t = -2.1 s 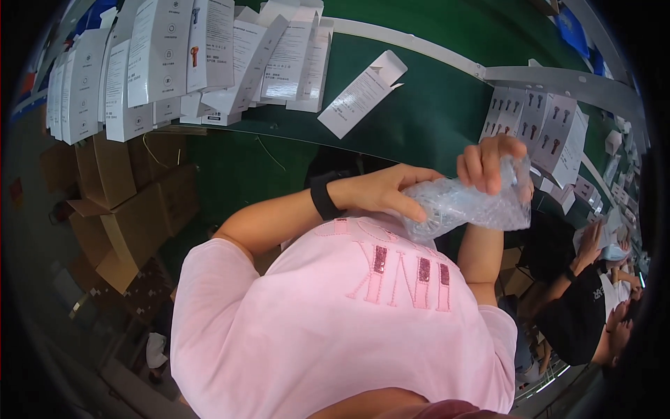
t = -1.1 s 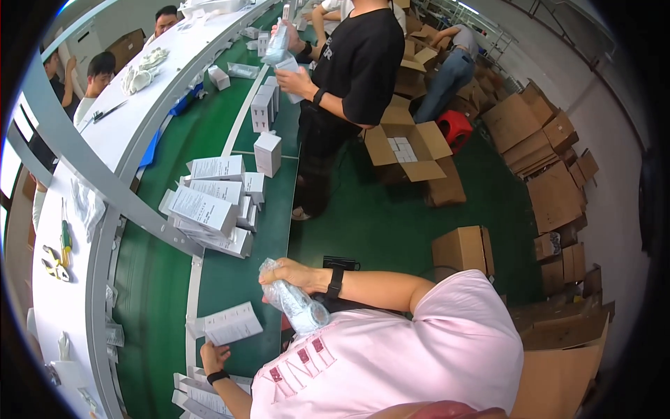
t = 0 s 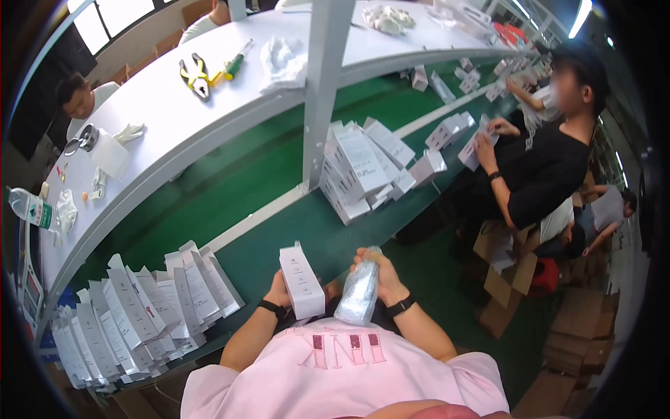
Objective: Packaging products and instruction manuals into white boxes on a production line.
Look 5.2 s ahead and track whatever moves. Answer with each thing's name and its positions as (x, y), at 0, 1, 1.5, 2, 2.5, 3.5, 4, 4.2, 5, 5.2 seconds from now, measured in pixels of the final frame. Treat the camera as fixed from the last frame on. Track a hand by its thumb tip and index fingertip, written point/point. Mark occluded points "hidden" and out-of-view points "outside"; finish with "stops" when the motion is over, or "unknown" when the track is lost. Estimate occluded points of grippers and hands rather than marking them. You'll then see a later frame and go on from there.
bubble-wrapped light blue fan: (359, 291) (318, 223) (281, 234) (271, 298) (230, 329) (263, 298) hidden hidden hidden hidden
white product box: (301, 281) (317, 288) (307, 310) (293, 317) (257, 340) (284, 321) (292, 317) (293, 319) (307, 311) (351, 297)
left hand: (290, 267)/(305, 271) (278, 278)/(305, 269) (268, 272)/(294, 265) (250, 296)/(275, 283) (202, 333)/(220, 317) (269, 320)/(246, 283) (279, 327)/(271, 299) (281, 326)/(270, 291) (300, 309)/(294, 270) (347, 306)/(343, 256)
right hand: (365, 255)/(359, 253) (312, 181)/(310, 167) (279, 186)/(267, 179) (273, 292)/(270, 284) (289, 280)/(279, 275) (262, 304)/(276, 297) (278, 292)/(285, 252) (277, 303)/(270, 273) (305, 315)/(301, 280) (365, 298)/(367, 252)

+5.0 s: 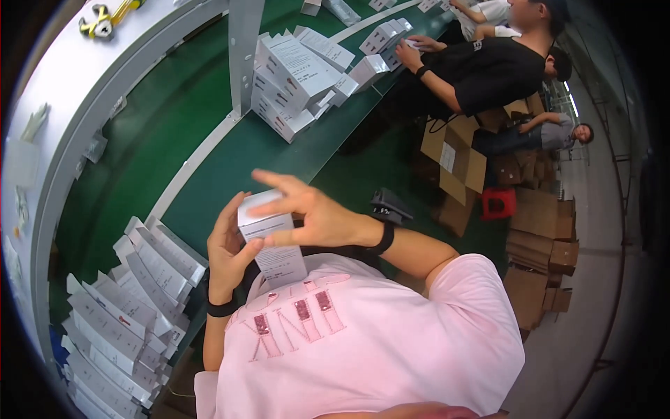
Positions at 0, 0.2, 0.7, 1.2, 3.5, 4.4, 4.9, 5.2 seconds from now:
white product box: (272, 239) (320, 203) (374, 93) (365, 80) (367, 80) (367, 80) hidden hidden
bubble-wrapped light blue fan: (341, 10) (341, 10) (341, 10) (341, 10) (341, 10) (300, 31) (356, 50) (299, 129)
left hand: (266, 240)/(244, 195) (319, 218)/(297, 160) (271, 181)/(259, 169) (276, 164)/(266, 154) unknown
right hand: (275, 244)/(256, 203) (337, 204)/(324, 150) (374, 100)/(387, 80) (363, 83)/(376, 65) (564, 92)/(553, 54) (298, 30)/(307, 30) (404, 61)/(394, 35) (393, 122)/(392, 55)

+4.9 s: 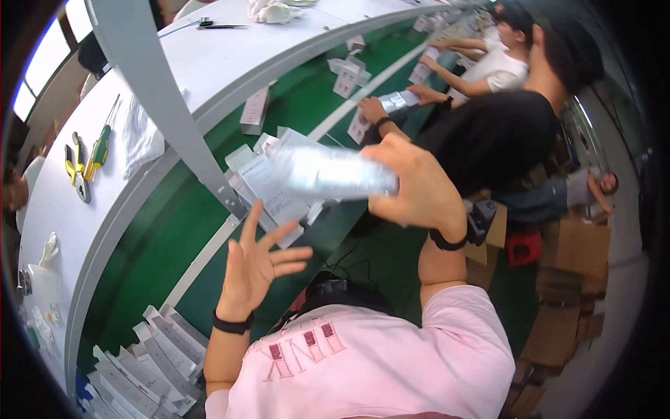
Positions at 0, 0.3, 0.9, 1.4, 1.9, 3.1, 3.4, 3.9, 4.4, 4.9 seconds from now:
bubble-wrapped light blue fan: (330, 173) (273, 267) (221, 322) (191, 337) (207, 326) (129, 168) (125, 177) (128, 174) hidden hidden
white product box: (254, 110) (254, 110) (254, 110) (254, 110) (254, 110) (254, 110) (254, 110) (242, 118) (184, 229) (224, 308)
left hand: (227, 241)/(267, 207) (198, 296)/(229, 266) (216, 399)/(166, 369) (184, 406)/(168, 373) (183, 362)/(200, 340) (276, 312)/(238, 302) (279, 313)/(241, 301) unknown
right hand: (375, 194)/(365, 159) (325, 319)/(304, 276) (215, 370)/(192, 349) (197, 388)/(168, 388) (201, 385)/(174, 388) (122, 188)/(129, 182) (125, 190)/(126, 170) (204, 148)/(240, 129) (193, 285)/(185, 243) (197, 330)/(184, 303)

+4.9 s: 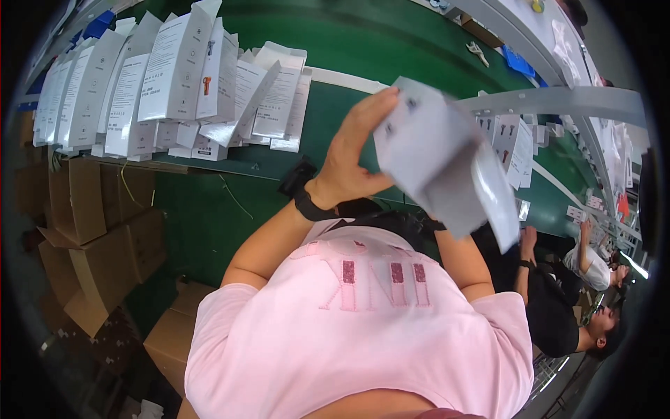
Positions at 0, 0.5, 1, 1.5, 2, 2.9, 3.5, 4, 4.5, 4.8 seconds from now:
white product box: (434, 155) (374, 133) (340, 123) (349, 116) stops
white product box: (540, 135) (540, 135) (540, 135) (540, 135) (540, 135) (567, 158) (583, 234) (353, 117) (329, 119) (335, 125)
bubble-wrapped light blue fan: hidden hidden hidden hidden hidden (522, 118) (522, 118) (506, 107) (501, 99) (509, 104)
left hand: (401, 166)/(395, 101) (374, 170)/(347, 118) (335, 131)/(329, 125) (392, 155)/(375, 119) (459, 140)/(434, 141) (454, 150)/(439, 141) (523, 209)/(540, 180) (346, 140)/(326, 115) (338, 142)/(339, 112) (358, 142)/(359, 114)
right hand: (444, 146)/(439, 113) (370, 190)/(369, 162) (393, 179)/(402, 144) (459, 232)/(450, 206) (540, 218)/(527, 211) (565, 168)/(561, 170) (566, 213)/(565, 194) (498, 114)/(498, 107) (496, 119)/(493, 122) (508, 112)/(504, 117)

